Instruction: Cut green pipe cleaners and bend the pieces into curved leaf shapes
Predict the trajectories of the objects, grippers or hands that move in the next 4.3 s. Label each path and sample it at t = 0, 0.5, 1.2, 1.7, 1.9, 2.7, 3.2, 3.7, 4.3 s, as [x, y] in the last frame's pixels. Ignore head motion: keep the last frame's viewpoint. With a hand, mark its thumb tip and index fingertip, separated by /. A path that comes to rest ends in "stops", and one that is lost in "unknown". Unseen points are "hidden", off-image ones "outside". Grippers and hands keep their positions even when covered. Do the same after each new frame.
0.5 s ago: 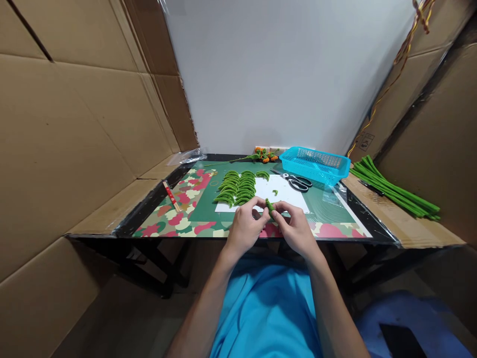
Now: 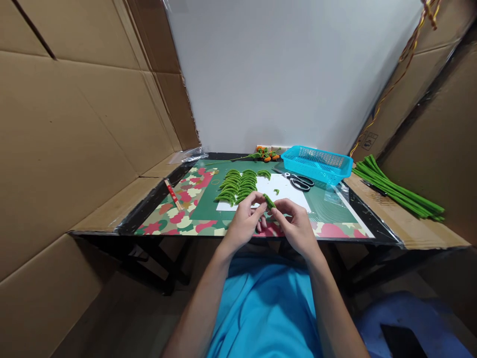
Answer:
green pipe cleaner leaf: [268, 201] [270, 205] [278, 207] [276, 207] [276, 210] [278, 204] [274, 208] stops
left hand: [273, 204]/[268, 205] [265, 196]/[269, 202] [278, 210]/[273, 214] [280, 211]/[275, 216] [281, 211]/[275, 216] [279, 210]/[275, 214] [279, 210]/[273, 216] stops
right hand: [271, 209]/[269, 210] [282, 206]/[274, 201] [282, 208]/[275, 198] [279, 210]/[268, 198] [280, 209]/[267, 202] [283, 209]/[276, 195] [280, 208]/[272, 206] stops

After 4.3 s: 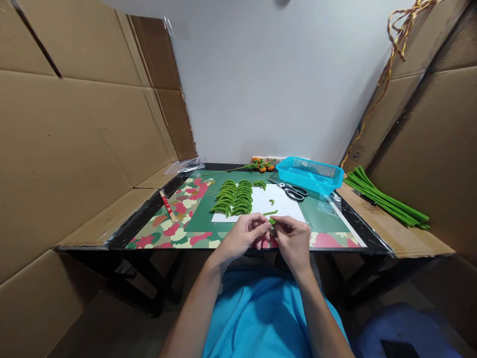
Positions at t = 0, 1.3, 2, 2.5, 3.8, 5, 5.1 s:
green pipe cleaner leaf: [272, 221] [270, 217] [268, 215] [234, 159] [260, 179] stops
tiny green pipe cleaner scrap: [271, 201] [271, 201] [271, 201] [271, 201] [267, 176] hidden hidden
left hand: [276, 224]/[271, 231] [271, 221]/[263, 231] [269, 220]/[269, 218] [247, 161]/[244, 162] [266, 181]/[264, 181] [261, 180]/[261, 175] [261, 181]/[262, 176]
right hand: [275, 223]/[268, 220] [276, 217]/[276, 213] [275, 215]/[273, 213] [271, 192]/[267, 193] [266, 175]/[264, 177] [269, 179]/[266, 180] [269, 180]/[265, 181]

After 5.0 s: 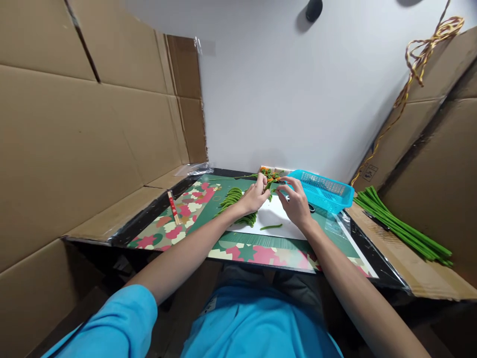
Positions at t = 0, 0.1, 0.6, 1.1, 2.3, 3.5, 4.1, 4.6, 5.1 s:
left hand: [269, 191]/[269, 185] [269, 191]/[271, 187] [271, 190]/[276, 195] [271, 191]/[275, 199] [275, 193]/[277, 191] [274, 192]/[270, 192] [263, 188]/[266, 185] [258, 185]/[262, 182] [264, 194]/[266, 194]
right hand: [278, 190]/[275, 191] [277, 191]/[273, 192] [276, 192]/[274, 195] [278, 192]/[276, 195] [276, 191]/[274, 193] [274, 191]/[276, 192] [277, 191]/[274, 192] [266, 196]/[267, 193] [277, 196]/[272, 191]

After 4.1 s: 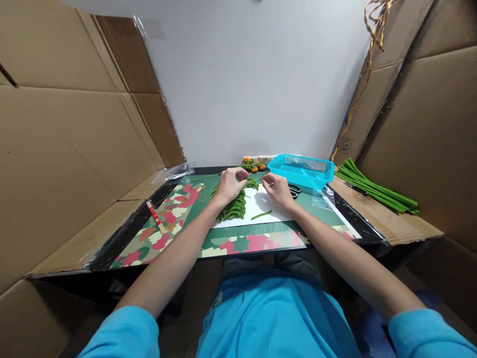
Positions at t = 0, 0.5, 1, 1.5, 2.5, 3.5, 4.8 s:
left hand: [247, 182]/[249, 178] [242, 179]/[245, 176] [249, 188]/[251, 187] [251, 187]/[254, 188] [251, 189]/[251, 185] [229, 171]/[233, 178] [212, 174]/[216, 178]
right hand: [261, 182]/[259, 183] [252, 189]/[252, 186] [263, 187]/[257, 182] [262, 185]/[254, 182] [261, 187]/[249, 180] [256, 191]/[248, 184] [256, 192]/[248, 185]

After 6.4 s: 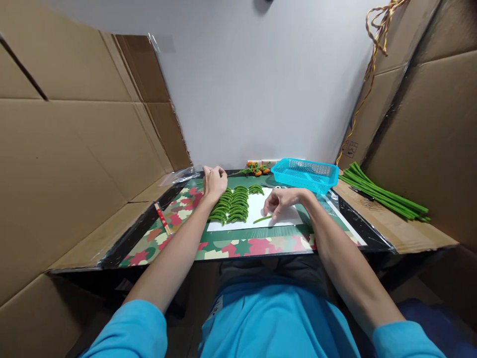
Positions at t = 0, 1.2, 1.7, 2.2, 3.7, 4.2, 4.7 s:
cut length of green pipe cleaner: [263, 218] [259, 191] [258, 179] stops
left hand: [223, 173]/[226, 174] [249, 179]/[250, 184] [259, 179]/[257, 187] [258, 181]/[261, 179] [263, 179]/[260, 183] [257, 174]/[254, 184] [258, 175]/[253, 183]
right hand: [273, 223]/[269, 216] [260, 194]/[262, 196] [258, 182]/[257, 183] [260, 181]/[259, 184] [260, 174]/[263, 182] stops

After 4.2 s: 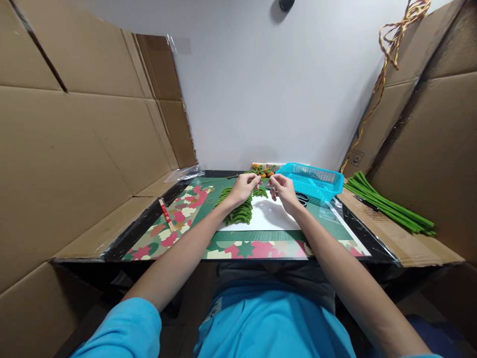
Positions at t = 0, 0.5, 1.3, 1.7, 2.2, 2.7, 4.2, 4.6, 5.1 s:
left hand: [264, 176]/[260, 186] [264, 177]/[259, 184] [269, 179]/[264, 189] [267, 176]/[265, 186] [265, 176]/[261, 186] [271, 182]/[265, 191] [268, 181]/[266, 181] [266, 176]/[263, 183] [269, 182]/[264, 191]
right hand: [269, 176]/[270, 181] [270, 177]/[269, 181] [273, 175]/[273, 178] [274, 176]/[275, 178] [274, 175]/[276, 178] [269, 178]/[270, 179] [265, 185]/[264, 187] stops

